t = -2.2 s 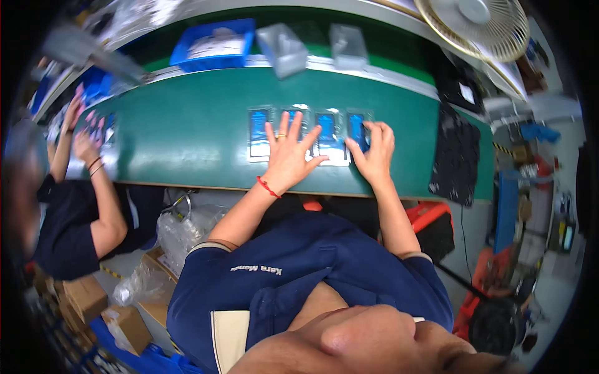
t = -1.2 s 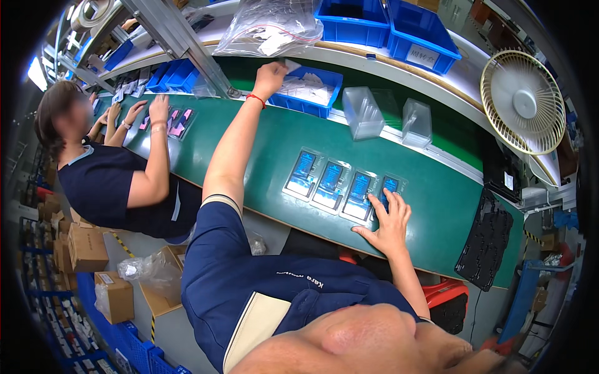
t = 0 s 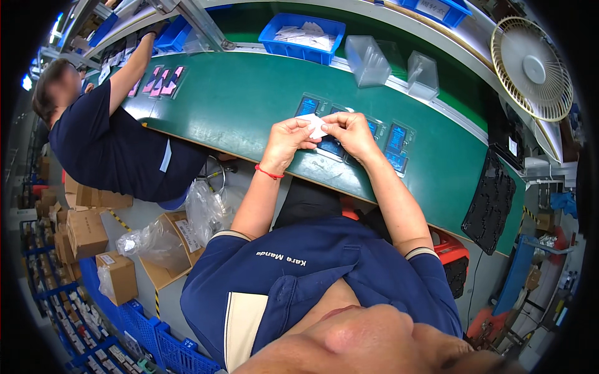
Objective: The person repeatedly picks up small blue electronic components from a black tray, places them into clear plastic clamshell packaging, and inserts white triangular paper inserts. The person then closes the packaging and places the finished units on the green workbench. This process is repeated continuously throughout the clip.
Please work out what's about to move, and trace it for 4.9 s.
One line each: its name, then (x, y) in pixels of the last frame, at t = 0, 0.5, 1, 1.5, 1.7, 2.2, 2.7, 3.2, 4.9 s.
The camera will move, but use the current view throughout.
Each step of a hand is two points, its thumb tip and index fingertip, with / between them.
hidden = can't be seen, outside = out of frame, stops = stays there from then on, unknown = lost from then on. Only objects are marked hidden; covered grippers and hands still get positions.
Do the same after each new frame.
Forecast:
clear package with blue component: (306, 110) (306, 110) (306, 110) (306, 110) (306, 110) (297, 114) (198, 86) (191, 93) (191, 93)
clear package with blue component: (331, 140) (331, 140) (331, 140) (331, 140) (331, 140) (323, 124) (218, 86) (211, 91) (211, 91)
clear package with blue component: (371, 131) (371, 131) (371, 131) (371, 131) (365, 134) (356, 139) (235, 91) stops
clear package with blue component: (397, 149) (397, 149) (397, 149) (397, 149) (397, 149) (383, 143) (259, 93) stops
white triangular insert: (309, 126) (304, 119) (195, 94) stops
white triangular insert: hidden (329, 128) (364, 141) (368, 142) (364, 141) (356, 137) (240, 90) stops
white triangular insert: hidden hidden hidden (325, 43) (397, 138) (383, 146) (258, 96) stops
left hand: (312, 126)/(314, 124) (326, 132)/(327, 127) (324, 44)/(316, 34) (327, 48)/(326, 45) (389, 143)/(391, 142) (339, 137)/(321, 104) (219, 88)/(208, 74) (360, 93)/(366, 72) (367, 87)/(338, 51)
right hand: (322, 127)/(320, 122) (335, 131)/(334, 124) (361, 157)/(367, 141) (382, 147)/(390, 137) (418, 143)/(422, 139) (351, 182)/(353, 149) (306, 131)/(310, 102) (476, 198)/(476, 197) (363, 73)/(387, 64)

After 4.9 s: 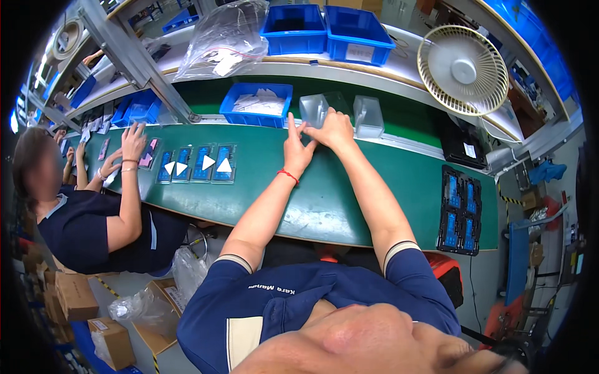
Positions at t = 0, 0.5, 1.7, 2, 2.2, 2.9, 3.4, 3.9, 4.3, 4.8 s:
clear plastic clamshell: hidden hidden (396, 186) (419, 192) stops
clear plastic clamshell: hidden (316, 115) (359, 189) (387, 198) stops
clear plastic clamshell: hidden hidden hidden hidden hidden hidden hidden hidden (325, 175) (335, 184)
small stack of clear clamshells: hidden hidden (343, 107) (343, 107) (340, 103) (344, 113) (336, 165) (328, 171) (297, 140) (309, 116)
left hand: (318, 141)/(287, 114) (318, 137)/(305, 112) (347, 178)/(346, 181) (349, 180)/(343, 170) (341, 173)/(340, 167) (332, 154)/(331, 151) (332, 160)/(329, 161) (319, 164)/(318, 165) (280, 132)/(282, 133) (292, 109)/(291, 110)
right hand: (311, 130)/(332, 115) (316, 123)/(339, 108) (389, 200)/(407, 190) (359, 153)/(374, 138) (329, 104)/(341, 100) (344, 119)/(353, 123) (336, 171)/(341, 174) (327, 172)/(335, 177) (316, 176)/(322, 183) (399, 197)/(418, 185)

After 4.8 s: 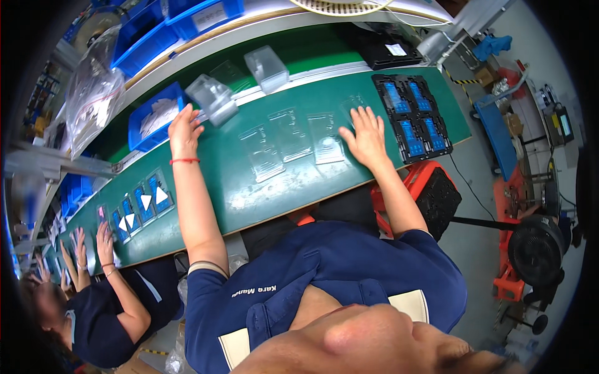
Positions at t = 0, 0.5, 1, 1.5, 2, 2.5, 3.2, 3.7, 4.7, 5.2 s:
clear plastic clamshell: (358, 120) (353, 137) stops
flat blue component: (433, 133) (430, 126) (427, 118) hidden hidden hidden hidden hidden hidden hidden
flat blue component: (411, 137) (411, 137) (411, 137) (411, 137) (413, 138) hidden hidden hidden hidden (245, 169)
flat blue component: (419, 96) (419, 96) (419, 96) (419, 96) (419, 96) (417, 96) hidden hidden (244, 173) (288, 135)
flat blue component: (396, 97) (396, 97) (396, 97) (396, 97) (396, 97) (396, 97) (395, 97) (385, 111) (243, 169) (242, 168)
left hand: (189, 104)/(191, 105) (253, 149)/(249, 143) (397, 173)/(403, 157) (401, 160)/(400, 141) (401, 160)/(397, 147) (401, 161)/(398, 149) (402, 162)/(400, 146) (397, 125)/(377, 100) (260, 187)/(252, 170) (262, 177)/(254, 158)
right hand: (338, 130)/(353, 107) (422, 119)/(433, 122) (416, 113)/(422, 111) (405, 113)/(414, 112) (395, 114)/(406, 113) (400, 83)/(411, 81) (374, 89)/(386, 79) (370, 83)/(379, 80) (248, 155)/(247, 135) (284, 122)/(284, 106)

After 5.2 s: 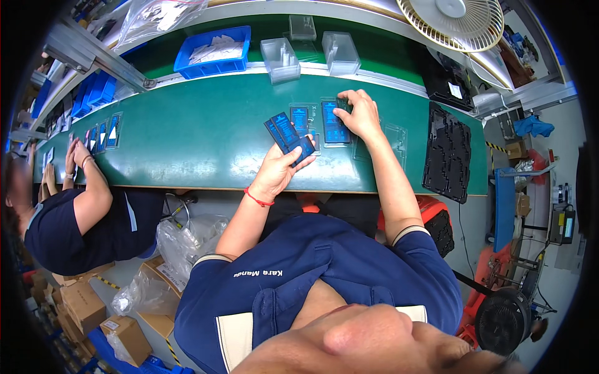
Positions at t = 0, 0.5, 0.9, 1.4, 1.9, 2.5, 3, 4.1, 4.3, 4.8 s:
flat blue component: hidden hidden (365, 140) (371, 140) (313, 128) stops
flat blue component: (283, 134) (374, 134) (275, 128) stops
flat blue component: (334, 122) (245, 116) stops
bunch of white triangular inserts: hidden hidden hidden hidden hidden hidden (207, 63) (214, 127) (230, 135) (202, 142)
left hand: (301, 147)/(298, 127) (333, 150)/(332, 137) (362, 159)/(358, 127) (342, 153)/(335, 123) (230, 68)/(228, 54) (225, 48)/(224, 46) (204, 57)/(206, 56) (213, 125)/(208, 116) (227, 129)/(226, 116) (194, 140)/(197, 139)
right hand: (337, 108)/(343, 93) (368, 126)/(374, 112) (356, 140)/(361, 125) (366, 140)/(373, 125) (317, 128)/(324, 112) unknown

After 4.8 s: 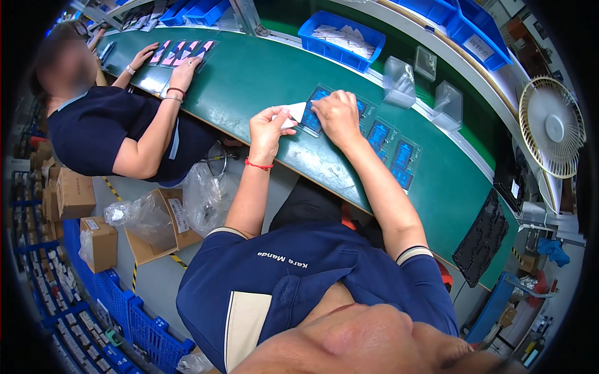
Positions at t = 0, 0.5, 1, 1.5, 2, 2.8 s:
clear plastic clamshell: (402, 165) (402, 165) (402, 165) (402, 165) (402, 165) (317, 101)
clear plastic clamshell: (378, 142) (378, 142) (378, 142) (378, 142) (378, 142) (294, 88)
clear plastic clamshell: (358, 114) (358, 114) (358, 114) (358, 114) (358, 114) (258, 72)
clear plastic clamshell: (315, 109) (315, 109) (315, 109) (315, 109) (315, 109) (231, 71)
flat blue component: (402, 164) (402, 164) (402, 164) (402, 164) (402, 164) (316, 97)
flat blue component: (377, 140) (377, 140) (377, 140) (377, 140) (377, 140) (294, 84)
flat blue component: (358, 110) (358, 110) (358, 110) (358, 110) (358, 110) (259, 70)
flat blue component: (314, 108) (314, 108) (314, 108) (314, 108) (314, 108) (232, 69)
bunch of white triangular inserts: (292, 114) (321, 121) (351, 139) (342, 140) hidden hidden
white triangular insert: hidden hidden (357, 150) (371, 151) (371, 150) (280, 93)
white triangular insert: hidden hidden hidden (372, 140) (399, 141) hidden
left hand: (287, 108)/(289, 108) (324, 124)/(322, 100) (356, 147)/(357, 116) (350, 138)/(349, 115) (334, 31)/(337, 25) (260, 84)/(256, 62)
right hand: (318, 107)/(317, 102) (352, 115)/(359, 108) (361, 139)/(359, 134) (379, 143)/(380, 135) (405, 143)/(408, 141) (284, 122)/(299, 88)

